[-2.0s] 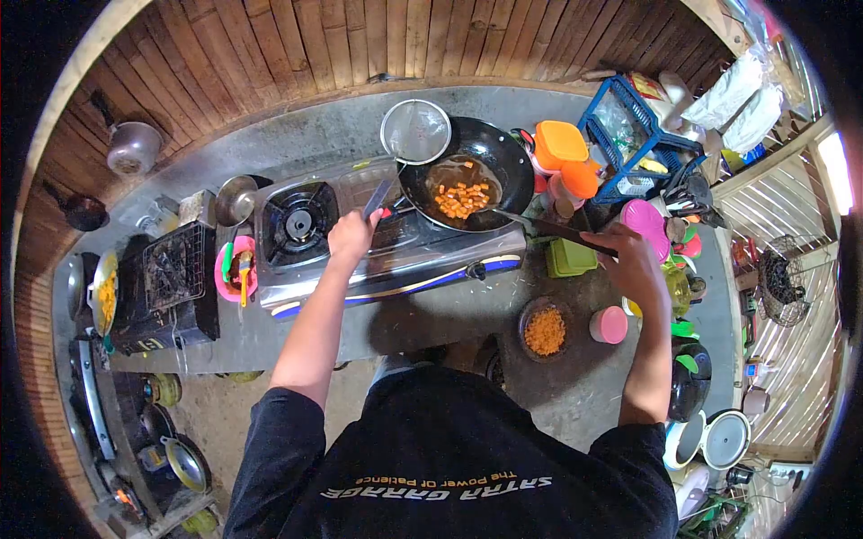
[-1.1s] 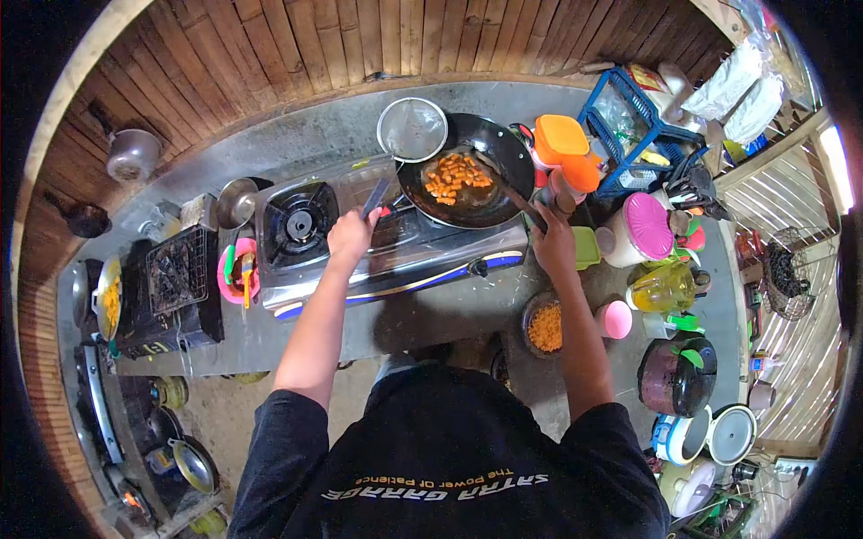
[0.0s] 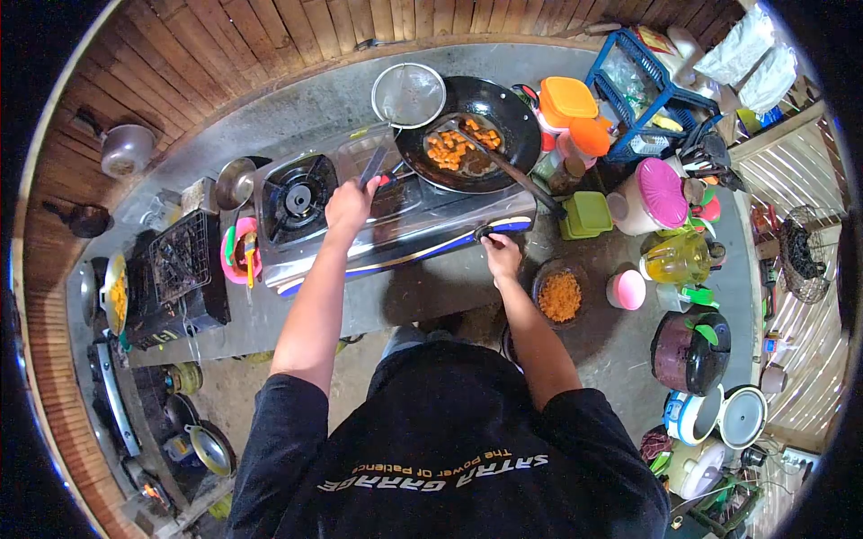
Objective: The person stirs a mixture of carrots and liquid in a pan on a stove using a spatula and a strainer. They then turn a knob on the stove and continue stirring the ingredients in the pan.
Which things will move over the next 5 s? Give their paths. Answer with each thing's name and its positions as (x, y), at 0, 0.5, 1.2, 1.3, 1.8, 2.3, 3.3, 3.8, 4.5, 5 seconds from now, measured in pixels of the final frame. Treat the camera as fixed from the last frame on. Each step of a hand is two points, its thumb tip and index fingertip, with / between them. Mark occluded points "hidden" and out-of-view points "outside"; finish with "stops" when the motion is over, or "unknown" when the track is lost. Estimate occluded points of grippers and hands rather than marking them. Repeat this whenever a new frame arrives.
round mesh strainer: (406, 100) (406, 100) (405, 99) (405, 99) (404, 99) (414, 101) (423, 86) (424, 84) (407, 97) (398, 99)
long-handled metal spatula: (507, 167) (507, 167) (499, 162) (498, 160) (538, 137) (534, 146) (525, 127) (521, 130) (546, 147) (536, 160)
left hand: (379, 179)/(363, 191) (378, 179)/(363, 190) (379, 179)/(361, 191) (379, 179)/(361, 191) (378, 178)/(361, 189) (389, 189)/(365, 191) (402, 172)/(379, 171) (402, 173)/(381, 172) (382, 191)/(361, 191) (375, 185)/(355, 193)
right hand: (483, 238)/(492, 236) (481, 239)/(490, 233) (530, 205)/(533, 178) (533, 204)/(532, 177) (577, 186)/(571, 148) (566, 184)/(567, 162) (543, 158)/(548, 146) (543, 164)/(546, 150) (575, 191)/(572, 169) (564, 206)/(563, 188)

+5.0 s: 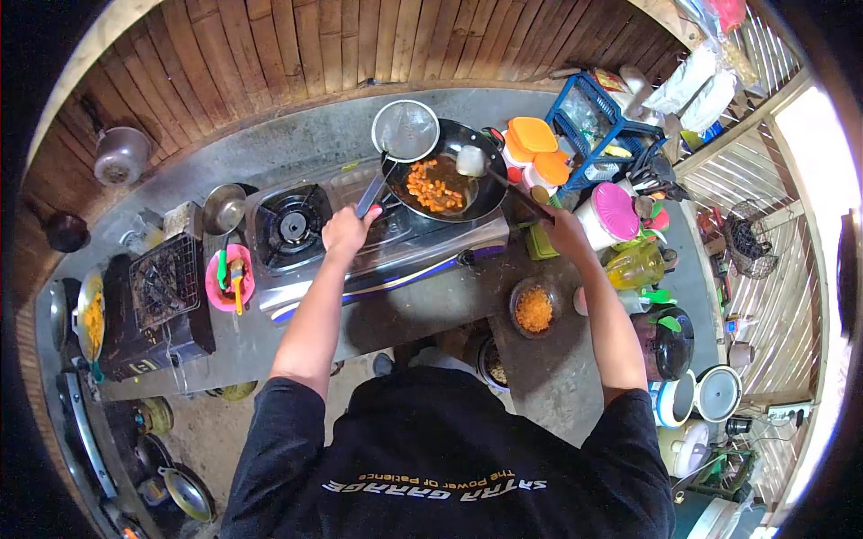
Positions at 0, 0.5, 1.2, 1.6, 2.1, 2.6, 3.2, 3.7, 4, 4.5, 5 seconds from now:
long-handled metal spatula: (512, 190) (479, 175) (537, 209) (519, 181) (495, 195) (480, 179) (520, 190) (510, 181) (491, 181) (523, 182) (488, 200)
right hand: (543, 223)/(540, 210) (506, 195)/(502, 182) (585, 233)/(566, 217) (554, 211)/(547, 192) (533, 214)/(530, 205) (507, 197)/(503, 187) (551, 213)/(549, 200) (541, 204)/(539, 191) (520, 203)/(516, 187) (555, 210)/(552, 194) (527, 218)/(521, 207)

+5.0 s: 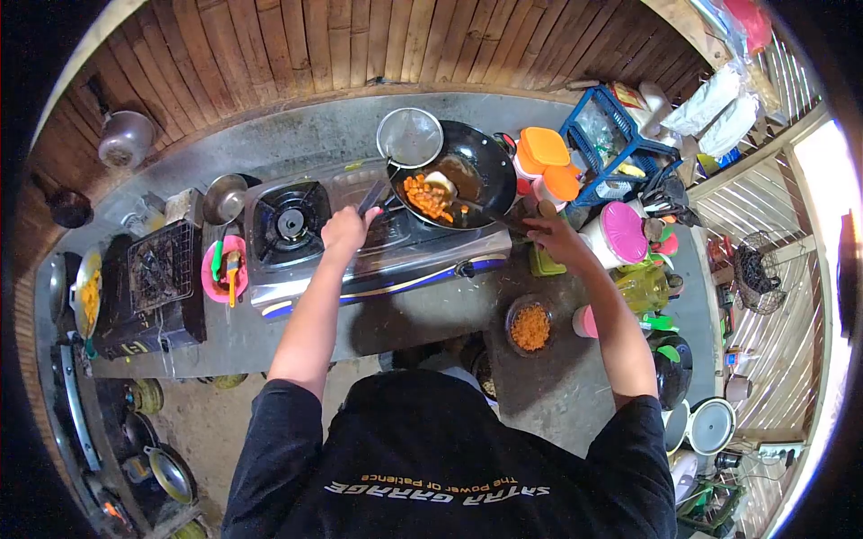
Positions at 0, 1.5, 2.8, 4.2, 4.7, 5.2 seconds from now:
long-handled metal spatula: (489, 213) (494, 213) (516, 213) (525, 198) (496, 205) (479, 196)
right hand: (528, 236)/(524, 222) (532, 233)/(528, 220) (550, 235)/(547, 221) (557, 229)/(554, 213) (533, 227)/(528, 211) (511, 221)/(505, 207)

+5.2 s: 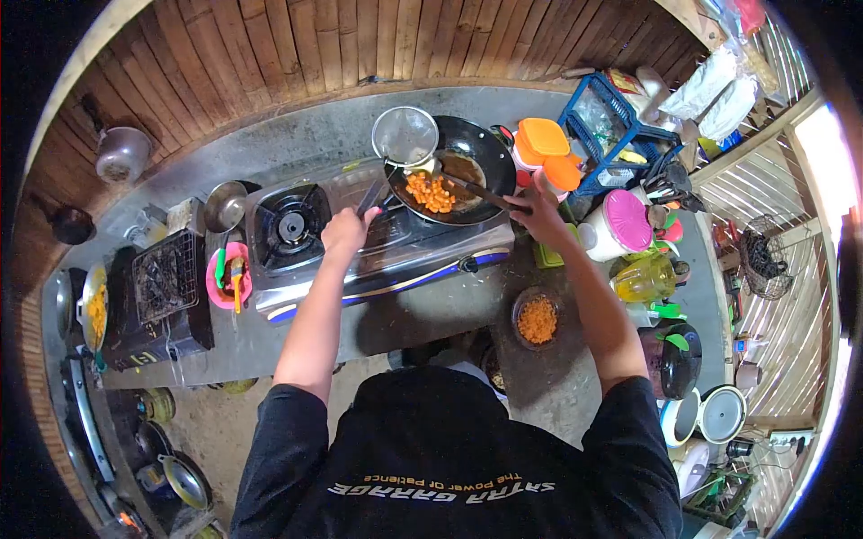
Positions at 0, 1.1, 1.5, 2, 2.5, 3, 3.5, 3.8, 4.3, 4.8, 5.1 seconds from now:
long-handled metal spatula: (477, 190) (520, 185) (489, 194) (499, 211) (508, 173) (485, 197) (515, 200) (497, 207) (499, 192) (515, 192) (508, 200)
right hand: (511, 215)/(504, 201) (544, 210)/(544, 194) (535, 220)/(530, 205) (543, 224)/(537, 213) (530, 199)/(531, 186) (532, 220)/(526, 204) (547, 221)/(545, 202) (538, 232)/(534, 220) (529, 224)/(527, 207) (547, 227)/(546, 207) (540, 232)/(539, 213)

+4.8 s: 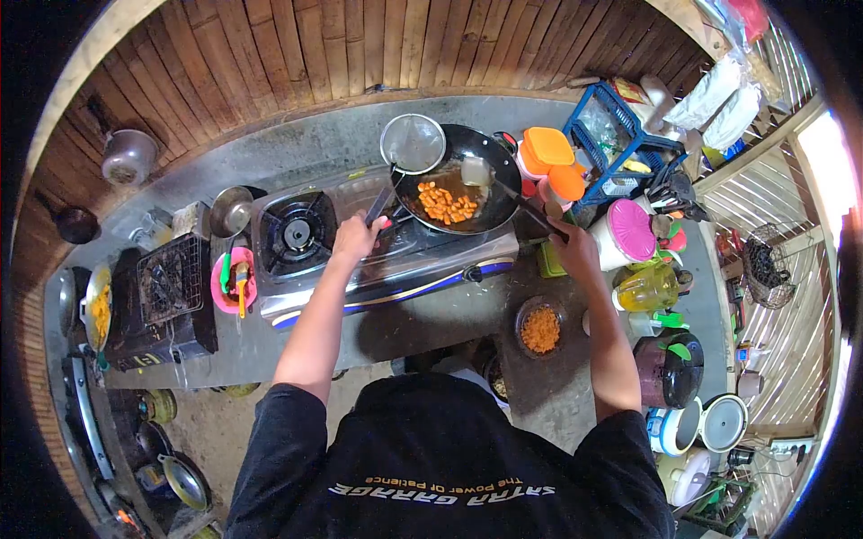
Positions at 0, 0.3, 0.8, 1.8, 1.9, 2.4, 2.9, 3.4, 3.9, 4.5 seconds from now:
long-handled metal spatula: (520, 203) (513, 211) (508, 208) (508, 217) (497, 217) (486, 221) (542, 210) (512, 216) (512, 230) (518, 201)
left hand: (386, 218)/(370, 226) (386, 218)/(368, 233) (393, 216)/(379, 244) (393, 232)/(374, 256) (393, 234)/(373, 257) (392, 237)/(371, 259) (398, 228)/(380, 254) (399, 218)/(383, 243) (392, 220)/(377, 244) (400, 220)/(378, 244)
right hand: (551, 238)/(551, 218) (545, 243)/(543, 224) (545, 250)/(544, 230) (539, 255)/(540, 236) (534, 254)/(534, 236) (525, 253)/(524, 234) (576, 247)/(576, 229) (550, 249)/(549, 231) (561, 260)/(546, 242) (545, 222)/(543, 207)

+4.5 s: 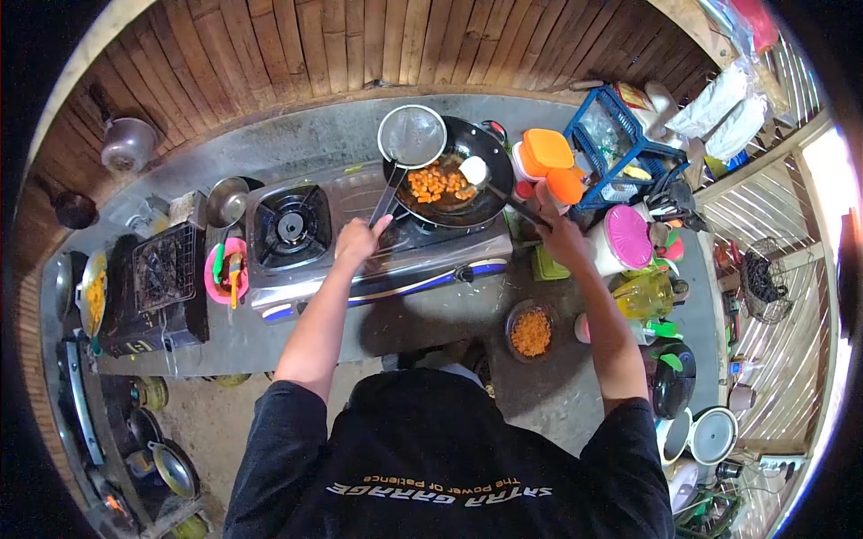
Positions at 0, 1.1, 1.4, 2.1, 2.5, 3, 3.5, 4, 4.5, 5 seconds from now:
long-handled metal spatula: (512, 202) (500, 206) (543, 212) (535, 185) (498, 202) (507, 177) (518, 199) (513, 216) (547, 233) (517, 189)
right hand: (538, 225)/(537, 210) (547, 228)/(539, 211) (599, 244)/(587, 223) (570, 216)/(566, 195) (535, 226)/(530, 209) (532, 208)/(531, 191) (564, 223)/(558, 204) (551, 241)/(548, 226) (597, 260)/(583, 240) (556, 228)/(549, 207)

